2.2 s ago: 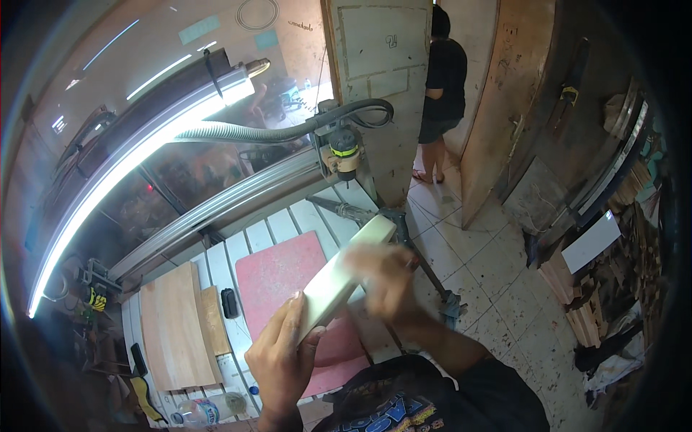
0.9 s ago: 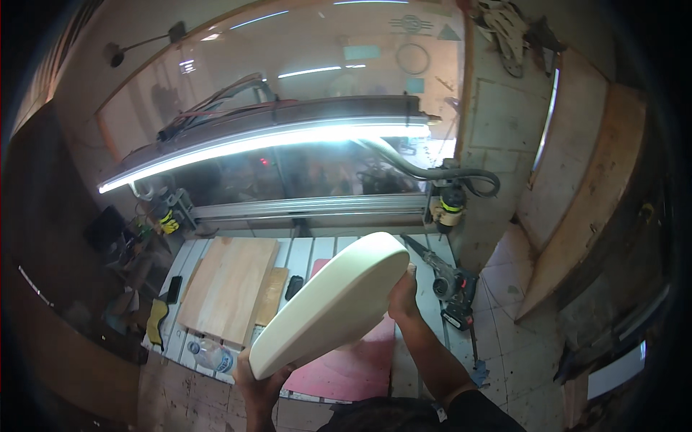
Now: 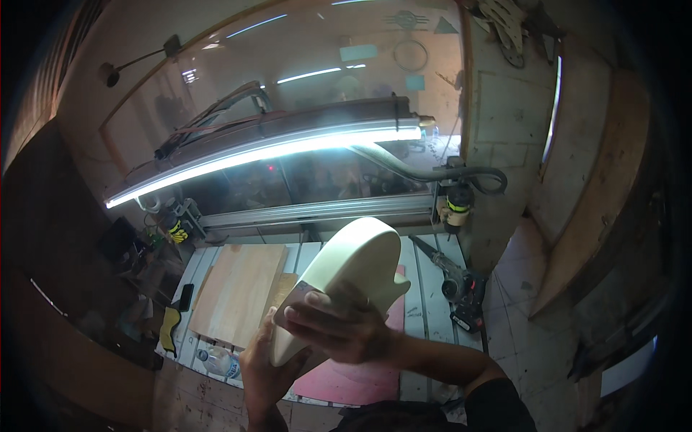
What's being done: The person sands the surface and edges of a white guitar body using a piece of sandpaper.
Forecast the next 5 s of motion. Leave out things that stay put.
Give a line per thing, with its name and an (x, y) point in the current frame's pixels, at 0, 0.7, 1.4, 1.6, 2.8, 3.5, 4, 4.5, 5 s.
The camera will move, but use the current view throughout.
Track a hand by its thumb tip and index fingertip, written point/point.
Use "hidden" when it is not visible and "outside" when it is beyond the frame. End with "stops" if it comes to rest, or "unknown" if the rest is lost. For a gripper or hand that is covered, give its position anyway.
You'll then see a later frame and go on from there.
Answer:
white guitar body: (344, 286) (330, 287) (330, 284) (326, 289) (324, 282) (315, 282) (310, 293) (317, 283) (315, 289)
piece of gray sandpaper: (292, 306) (283, 293) (295, 275) (333, 221) (266, 318) (262, 313) (326, 198) (256, 318) (311, 241)
left hand: (310, 353)/(268, 310) (299, 348)/(256, 312) (308, 342)/(264, 305) (311, 338)/(268, 301) (304, 345)/(262, 312) (290, 340)/(248, 307) (293, 340)/(245, 307) (293, 339)/(253, 313) (312, 342)/(269, 314)
right hand: (332, 322)/(304, 304) (315, 307)/(291, 287) (322, 300)/(301, 281) (329, 277)/(316, 253) (303, 330)/(281, 319) (296, 324)/(273, 308) (313, 263)/(301, 234) (288, 334)/(266, 323) (323, 284)/(304, 267)

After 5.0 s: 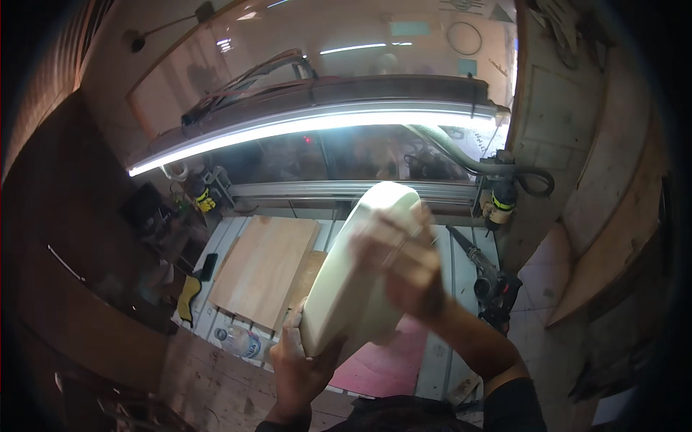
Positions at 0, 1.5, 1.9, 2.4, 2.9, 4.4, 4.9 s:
white guitar body: (357, 279) (372, 275) (388, 291) (376, 291) (378, 287) (410, 285) (402, 287)
left hand: (346, 336)/(303, 302) (346, 336)/(307, 297) (333, 318)/(309, 275) (342, 302)/(292, 254) (347, 287)/(292, 253) (328, 277)/(313, 256) (390, 283)/(376, 247)
right hand: (369, 277)/(350, 256) (450, 218)/(431, 200) (480, 262)/(458, 246) (433, 318)/(445, 282) (452, 299)/(457, 274) (474, 308)/(484, 279) (454, 319)/(468, 298)

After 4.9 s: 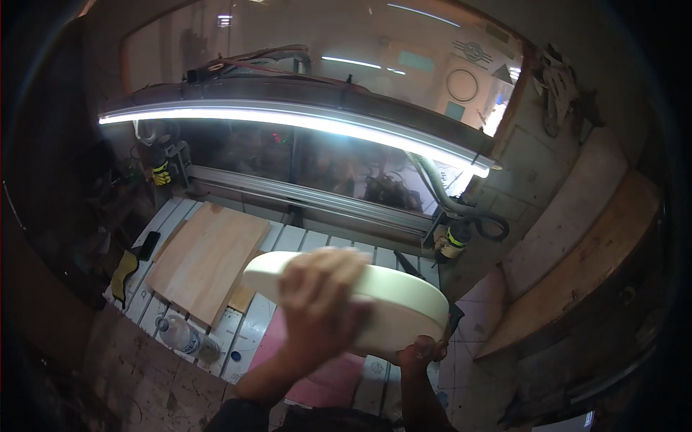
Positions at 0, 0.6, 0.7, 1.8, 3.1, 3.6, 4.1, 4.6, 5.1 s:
white guitar body: (362, 302) (384, 316) (384, 317) (400, 325) (416, 338) (418, 341) (439, 349) (418, 341) (381, 344)
left hand: (371, 297)/(359, 260) (298, 296)/(289, 273) (294, 299)/(287, 276) (310, 348)/(304, 292) (343, 338)/(327, 322) (344, 339)/(324, 324) unknown
right hand: (414, 338)/(423, 321) (471, 349)/(462, 323) (471, 349)/(464, 323) (510, 362)/(506, 328) (507, 362)/(490, 347) (501, 359)/(488, 357) (503, 356)/(488, 356) (503, 361)/(487, 357) (472, 347)/(461, 338)

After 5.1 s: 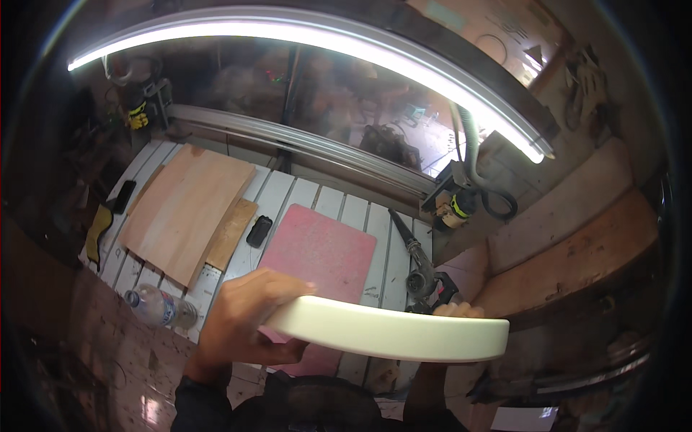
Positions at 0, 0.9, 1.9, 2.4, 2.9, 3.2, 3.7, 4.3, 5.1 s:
white guitar body: (384, 333) (300, 302) (304, 299) (318, 294) (314, 294) (311, 294) (312, 293) (306, 292) (321, 291)
piece of gray sandpaper: hidden hidden (332, 252) (366, 235) (347, 234) (340, 237) (331, 246) (378, 253) (376, 244)
left hand: (312, 333)/(309, 295) (245, 358)/(222, 339) (260, 351)/(252, 322) (271, 343)/(267, 312) (268, 340)/(264, 309) (267, 339)/(262, 308) (271, 343)/(266, 312) (271, 335)/(258, 303) (293, 363)/(275, 329)
right hand: (474, 337)/(464, 326) (310, 339)/(311, 286) (347, 282)/(335, 264) (369, 254)/(359, 237) (357, 259)/(346, 246) (356, 259)/(343, 246) (352, 265)/(340, 251) (389, 262)/(388, 247) (383, 264)/(379, 247)

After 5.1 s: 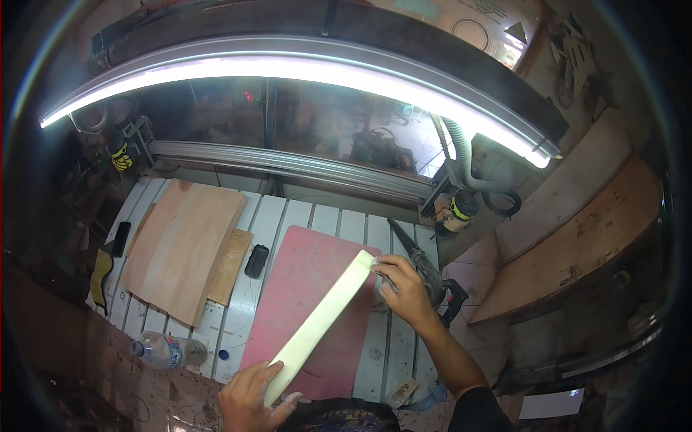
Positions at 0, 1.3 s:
piece of gray sandpaper: (375, 265) (353, 289)
right hand: (385, 284)/(378, 268) (369, 292)/(358, 280)

